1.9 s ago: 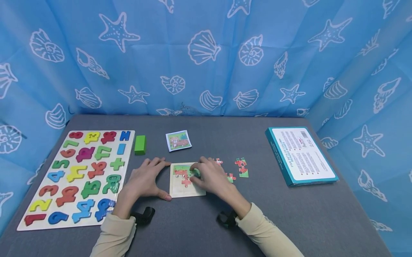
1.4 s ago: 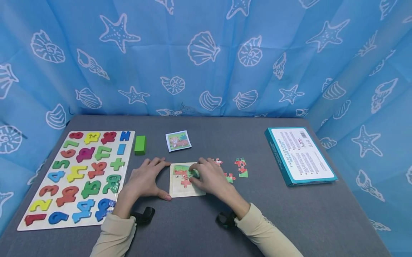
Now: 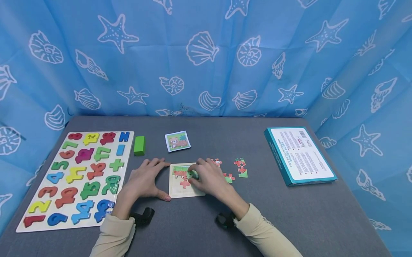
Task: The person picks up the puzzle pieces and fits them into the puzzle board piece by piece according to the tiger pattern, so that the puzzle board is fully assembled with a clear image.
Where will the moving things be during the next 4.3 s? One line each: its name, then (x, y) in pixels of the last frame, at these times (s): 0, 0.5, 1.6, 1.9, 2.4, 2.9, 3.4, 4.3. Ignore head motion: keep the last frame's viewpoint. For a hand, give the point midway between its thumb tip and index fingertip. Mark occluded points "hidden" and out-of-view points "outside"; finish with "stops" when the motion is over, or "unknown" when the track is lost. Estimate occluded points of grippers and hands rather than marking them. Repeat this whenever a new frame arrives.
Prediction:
green foliage puzzle piece: (193, 173) (194, 174) (194, 173) (199, 170) (211, 165) (221, 163) (222, 166) (197, 170)
right hand: (192, 177) (192, 177) (193, 176) (198, 172) (209, 167) (219, 165) (220, 167) (196, 172)

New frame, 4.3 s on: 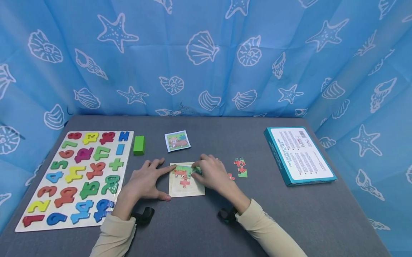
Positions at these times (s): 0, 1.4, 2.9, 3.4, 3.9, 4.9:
tiger face puzzle piece: (215, 162) (215, 162) (215, 162) (215, 162) (213, 161) (183, 171)
right hand: (196, 172) (194, 174) (207, 161) (214, 163) (211, 161) (182, 174)

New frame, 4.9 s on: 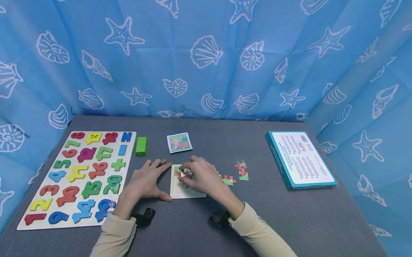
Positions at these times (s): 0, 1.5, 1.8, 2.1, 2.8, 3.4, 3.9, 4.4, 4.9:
tiger face puzzle piece: (185, 173) (180, 179) (180, 178) (180, 179) (178, 178) (177, 178) (177, 178) stops
right hand: (183, 176) (178, 181) (178, 182) (180, 180) (180, 185) (179, 183) (178, 184) (185, 180) (221, 164)

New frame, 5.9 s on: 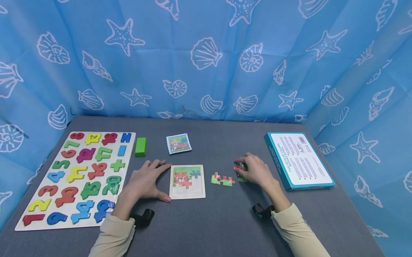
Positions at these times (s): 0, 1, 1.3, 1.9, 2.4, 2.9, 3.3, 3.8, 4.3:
orange tiger body puzzle piece: (239, 167) (238, 167) (237, 169) (232, 168) (223, 168) (208, 172) (193, 180) (189, 185) (195, 181)
right hand: (239, 166) (237, 167) (236, 169) (233, 168) (222, 168) (206, 174) (193, 183) (188, 189) (193, 183)

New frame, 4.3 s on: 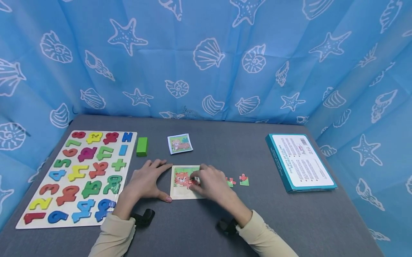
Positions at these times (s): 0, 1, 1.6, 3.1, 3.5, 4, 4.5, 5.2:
tiger paw and grass puzzle piece: hidden hidden hidden (216, 180) (212, 178) (196, 181) (182, 189) (179, 190)
right hand: (194, 183) (196, 183) (199, 181) (217, 181) (212, 180) (197, 183) (181, 192) (181, 193)

